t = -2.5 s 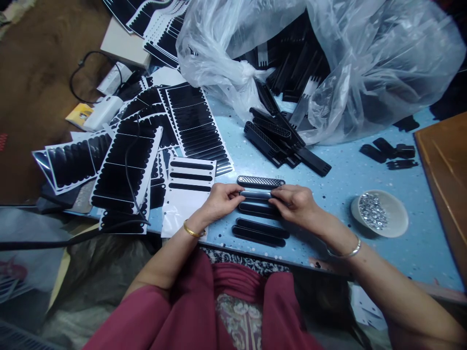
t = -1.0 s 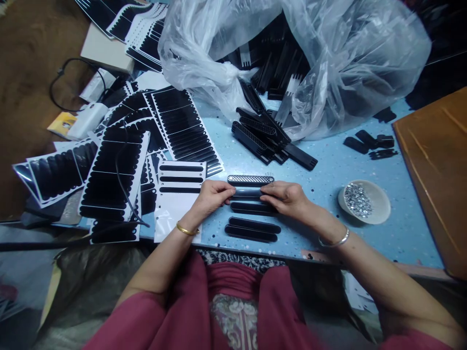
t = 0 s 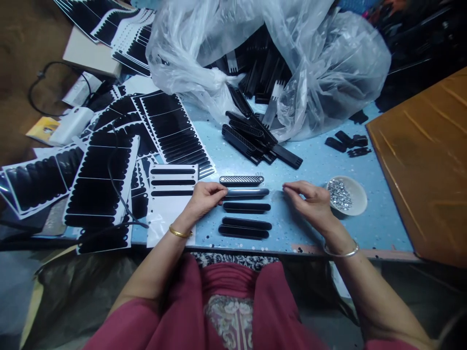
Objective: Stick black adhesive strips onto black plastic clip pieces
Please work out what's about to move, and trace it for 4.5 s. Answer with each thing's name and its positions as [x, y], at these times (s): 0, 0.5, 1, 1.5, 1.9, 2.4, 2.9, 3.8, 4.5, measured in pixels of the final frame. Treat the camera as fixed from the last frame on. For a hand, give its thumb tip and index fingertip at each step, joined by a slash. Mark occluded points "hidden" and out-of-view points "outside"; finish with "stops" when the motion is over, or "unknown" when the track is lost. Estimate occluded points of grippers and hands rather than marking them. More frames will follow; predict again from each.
black adhesive strip: [246, 192] [241, 195] [234, 198] stops
black adhesive strip: [172, 193] [172, 193] [172, 193] [171, 212] [165, 220] [154, 217] [267, 180] [240, 214] [261, 178]
white backing sheet with black strips: [171, 203] [170, 210] [184, 212] [187, 221] [194, 228] [189, 226] [171, 198] stops
black plastic clip piece: [246, 195] [242, 198] [237, 200] stops
left hand: [228, 192]/[229, 192] [162, 196]/[156, 189] [162, 195]/[161, 196] [156, 214]/[158, 207] [154, 228]/[157, 228] [154, 225]/[158, 221] [138, 193]/[138, 188] [250, 223]/[244, 210] [227, 191]/[227, 188]
right hand: [283, 189]/[278, 188] [265, 190]/[267, 188] [187, 217]/[187, 200] [180, 222]/[184, 212] [174, 224]/[176, 213] [161, 222]/[168, 223] [280, 174]/[275, 177] [260, 215]/[251, 207] [272, 191]/[270, 189]

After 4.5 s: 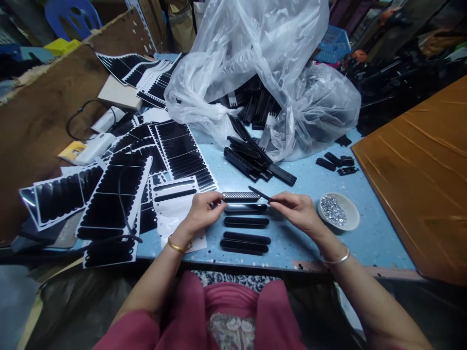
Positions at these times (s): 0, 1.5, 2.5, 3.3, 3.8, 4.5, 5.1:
black adhesive strip: [259, 193] [233, 195] [234, 194] [238, 195] [242, 196] [260, 194] [258, 197]
black plastic clip piece: [241, 197] [238, 201] [237, 201] [241, 200] [244, 198] [253, 197] [252, 202]
thin metal pick tool: hidden hidden hidden hidden hidden [298, 217] [270, 209]
left hand: [229, 205]/[229, 203] [225, 200]/[226, 193] [226, 193]/[226, 194] [226, 193]/[227, 195] [225, 193]/[226, 193] [252, 199]/[254, 196] [254, 201]/[255, 201]
right hand: [270, 205]/[268, 204] [247, 198]/[248, 202] [247, 198]/[243, 195] [255, 199]/[252, 194] [263, 185]/[262, 192] [307, 225]/[302, 230] [276, 210]/[273, 213]

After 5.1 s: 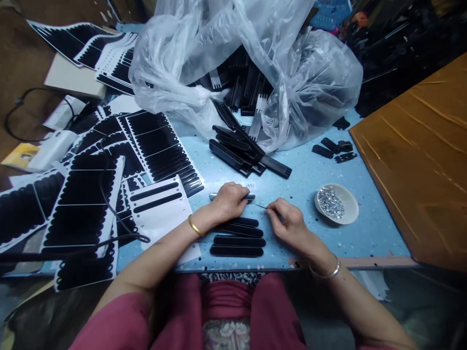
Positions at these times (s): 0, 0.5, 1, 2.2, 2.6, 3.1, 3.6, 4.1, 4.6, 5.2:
thin metal pick tool: [263, 207] [263, 203] [258, 198] [256, 197] [256, 200] [256, 201] [255, 202] [278, 199] [276, 196] hidden
right hand: [270, 210]/[266, 214] [266, 205]/[263, 208] [261, 199]/[258, 204] [258, 198]/[256, 203] [259, 202]/[256, 205] [257, 202]/[259, 211] [257, 203]/[256, 208] [282, 202]/[277, 199] [280, 200]/[274, 194] [256, 196]/[254, 201]

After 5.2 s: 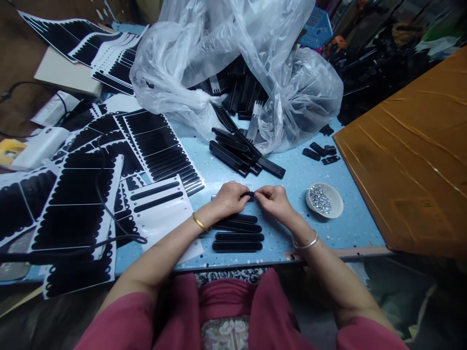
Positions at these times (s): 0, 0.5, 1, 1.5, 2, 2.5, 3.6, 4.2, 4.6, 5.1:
black adhesive strip: [237, 218] [237, 218] [237, 218] [237, 218] [237, 218] [237, 218] [237, 218] [238, 222] [241, 227] [240, 224]
black adhesive strip: [250, 194] [245, 195] [238, 196] [238, 198] [237, 198] [238, 198] [244, 215] [239, 219] [244, 225] [242, 219]
black plastic clip piece: [249, 197] [244, 201] [236, 202] [237, 203] [237, 202] [237, 203] [244, 218] [239, 223] [244, 232] [244, 223]
black plastic clip piece: [236, 219] [236, 219] [236, 219] [236, 219] [236, 219] [236, 219] [236, 219] [238, 224] [241, 231] [240, 227]
black plastic clip piece: [238, 227] [238, 227] [238, 227] [238, 227] [238, 227] [238, 227] [238, 227] [237, 232] [240, 239] [239, 235]
black plastic clip piece: [239, 236] [239, 236] [239, 236] [239, 236] [239, 236] [239, 236] [239, 236] [237, 241] [240, 247] [239, 243]
black plastic clip piece: [237, 246] [237, 246] [237, 246] [237, 246] [237, 246] [237, 246] [237, 246] [238, 250] [238, 256] [238, 251]
thin metal pick tool: hidden hidden hidden hidden hidden hidden [281, 204] [290, 201] [296, 200] [304, 198]
left hand: [248, 197]/[249, 196] [238, 200]/[242, 196] [222, 201]/[222, 207] [221, 201]/[223, 205] [222, 200]/[225, 205] [221, 201]/[225, 204] [227, 212]/[235, 203] [217, 218]/[224, 207] [220, 265]/[226, 217] [219, 252]/[229, 214]
right hand: [255, 194]/[253, 198] [250, 192]/[254, 196] [251, 194]/[254, 197] [253, 196]/[256, 200] [254, 196]/[257, 201] [260, 192]/[261, 196] [289, 215]/[285, 214] [264, 220]/[253, 216] [255, 272]/[259, 228] [255, 256]/[258, 222]

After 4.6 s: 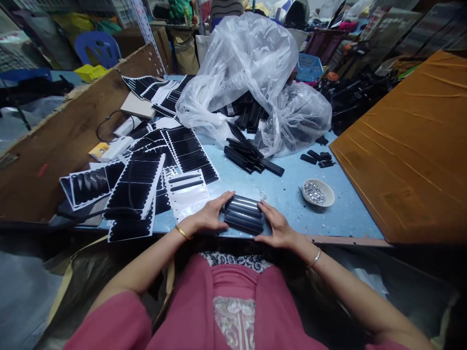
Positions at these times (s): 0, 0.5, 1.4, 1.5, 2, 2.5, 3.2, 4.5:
black plastic clip piece: [247, 202] [246, 197] [245, 179] [245, 177] [246, 175] [246, 175] [246, 175] [246, 188]
black plastic clip piece: [245, 208] [245, 206] [245, 192] [245, 190] [245, 184] [245, 184] [246, 183] [246, 196]
black plastic clip piece: [244, 215] [244, 213] [245, 202] [245, 201] [243, 194] [242, 191] [246, 192] [246, 202]
black plastic clip piece: [244, 222] [243, 219] [245, 207] [246, 206] [243, 204] [243, 205] [244, 204] [246, 207]
black plastic clip piece: [242, 227] [242, 225] [246, 213] stops
left hand: [228, 228]/[234, 193] [228, 220]/[236, 192] [234, 183]/[229, 202] [237, 189]/[228, 203] [234, 193]/[222, 200] [231, 189]/[229, 188] [223, 214]/[224, 196] [230, 186]/[236, 185]
right hand: [255, 238]/[259, 204] [256, 228]/[258, 200] [261, 185]/[261, 203] [260, 186]/[262, 203] [256, 194]/[261, 206] [258, 198]/[260, 206] [269, 190]/[269, 188] [267, 184]/[254, 186]

